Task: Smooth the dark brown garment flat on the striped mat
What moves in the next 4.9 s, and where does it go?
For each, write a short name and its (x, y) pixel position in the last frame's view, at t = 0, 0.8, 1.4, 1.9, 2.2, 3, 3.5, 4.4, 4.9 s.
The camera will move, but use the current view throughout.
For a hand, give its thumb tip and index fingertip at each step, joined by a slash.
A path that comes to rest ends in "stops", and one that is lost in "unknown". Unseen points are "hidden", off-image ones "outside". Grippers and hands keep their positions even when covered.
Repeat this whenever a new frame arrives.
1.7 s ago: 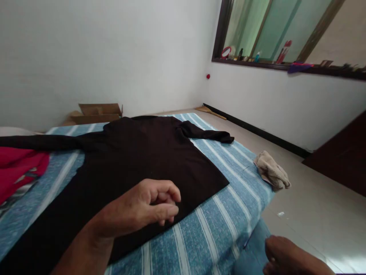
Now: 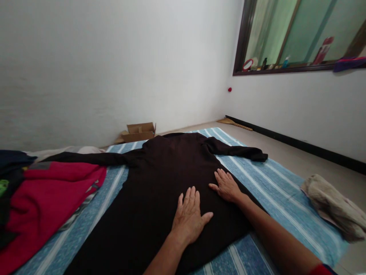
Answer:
dark brown long-sleeved garment: (172, 187) (169, 192) (176, 192) (185, 190) (182, 187) (180, 180) (175, 173) (176, 167) (175, 163)
left hand: (210, 212)/(198, 192) (213, 214)/(199, 194) (215, 217)/(201, 197) (172, 180)/(160, 177) (160, 182)/(146, 182) (154, 177)/(144, 178) (201, 154)/(201, 152) (202, 154)/(202, 149) (202, 154)/(201, 149)
right hand: (209, 184)/(214, 173) (208, 178)/(213, 169) (211, 181)/(212, 172) (211, 183)/(211, 175) (209, 183)/(210, 176) (206, 177)/(211, 169) (205, 177)/(210, 169) (220, 156)/(221, 149) (224, 140)/(221, 137)

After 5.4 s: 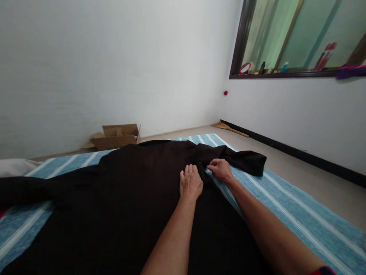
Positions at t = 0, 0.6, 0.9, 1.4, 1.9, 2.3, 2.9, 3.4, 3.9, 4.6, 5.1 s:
left hand: (195, 176)/(195, 166) (196, 175)/(196, 165) (197, 176)/(196, 166) (203, 173)/(197, 165) (205, 172)/(196, 165) (200, 171)/(195, 165) (202, 173)/(196, 163) (204, 174)/(199, 164) (202, 175)/(200, 165) (206, 172)/(199, 164) (207, 174)/(209, 169)
right hand: (209, 167)/(210, 168) (202, 168)/(200, 161) (202, 171)/(199, 160) (210, 166)/(209, 165) (206, 164)/(212, 163) (208, 163)/(213, 163) (206, 169)/(211, 171) (205, 170)/(208, 171) (204, 168)/(207, 170) (213, 170)/(212, 170) (212, 170)/(213, 171)

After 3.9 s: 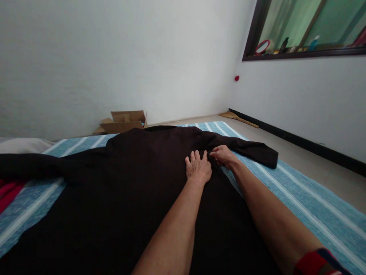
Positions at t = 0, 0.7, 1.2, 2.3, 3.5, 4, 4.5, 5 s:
dark brown long-sleeved garment: (152, 190) (152, 191) (152, 191) (153, 191) (151, 194) (151, 197) (151, 213) (152, 213)
left hand: (208, 162)/(206, 151) (212, 159)/(204, 151) (213, 161)/(215, 156) (214, 160)/(213, 153) (221, 164)/(214, 155) (222, 165)/(215, 154) (225, 170)/(213, 159) (223, 169)/(214, 160)
right hand: (209, 155)/(213, 157) (219, 158)/(218, 158) (218, 158)/(219, 158) (214, 149)/(216, 140) (226, 176)/(220, 173) (230, 183)/(224, 182) unknown

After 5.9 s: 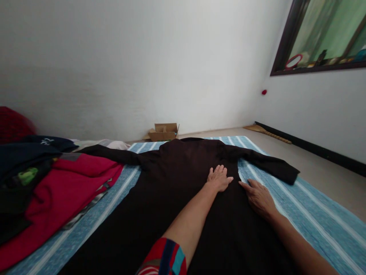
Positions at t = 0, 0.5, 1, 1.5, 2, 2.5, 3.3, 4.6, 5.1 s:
dark brown long-sleeved garment: (188, 195) (189, 203) (189, 210) (187, 215) (184, 217) (186, 215) (189, 213) (186, 206) (186, 204)
left hand: (233, 177)/(227, 169) (198, 189)/(191, 178) (192, 199)/(185, 186) (174, 209)/(168, 194) (154, 225)/(150, 207) unknown
right hand: (248, 189)/(239, 182) (247, 190)/(240, 183) (228, 197)/(229, 185) (230, 205)/(235, 191) (238, 215)/(242, 200) unknown

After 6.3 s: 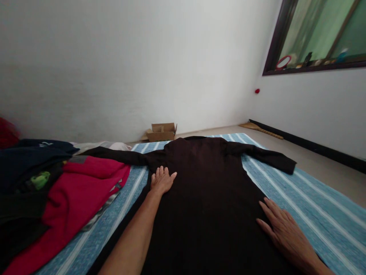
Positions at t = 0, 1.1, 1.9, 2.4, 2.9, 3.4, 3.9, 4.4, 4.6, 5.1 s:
left hand: (175, 173)/(166, 169) (194, 170)/(187, 164) (229, 177)/(220, 167) (234, 182)/(224, 172) unknown
right hand: (258, 222)/(259, 204) (255, 218)/(257, 201) (254, 215)/(255, 199) (254, 215)/(256, 199) (255, 215)/(256, 200) (257, 215)/(257, 200) (261, 216)/(262, 201) (269, 209)/(265, 204) (268, 201)/(261, 202) (255, 185)/(251, 183)

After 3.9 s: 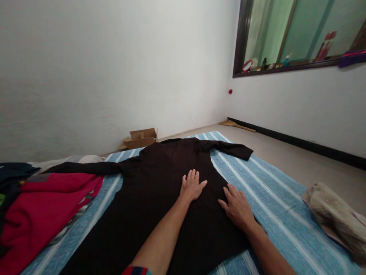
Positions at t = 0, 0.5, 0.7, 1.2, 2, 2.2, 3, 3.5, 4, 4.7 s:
right hand: (220, 200)/(224, 188) (225, 193)/(224, 191) (223, 187)/(220, 189) (218, 176)/(216, 176) (218, 177)/(216, 177) (221, 172)/(219, 175) (222, 172)/(223, 165) (209, 199)/(216, 184) (213, 198)/(219, 185) (222, 198)/(224, 184)

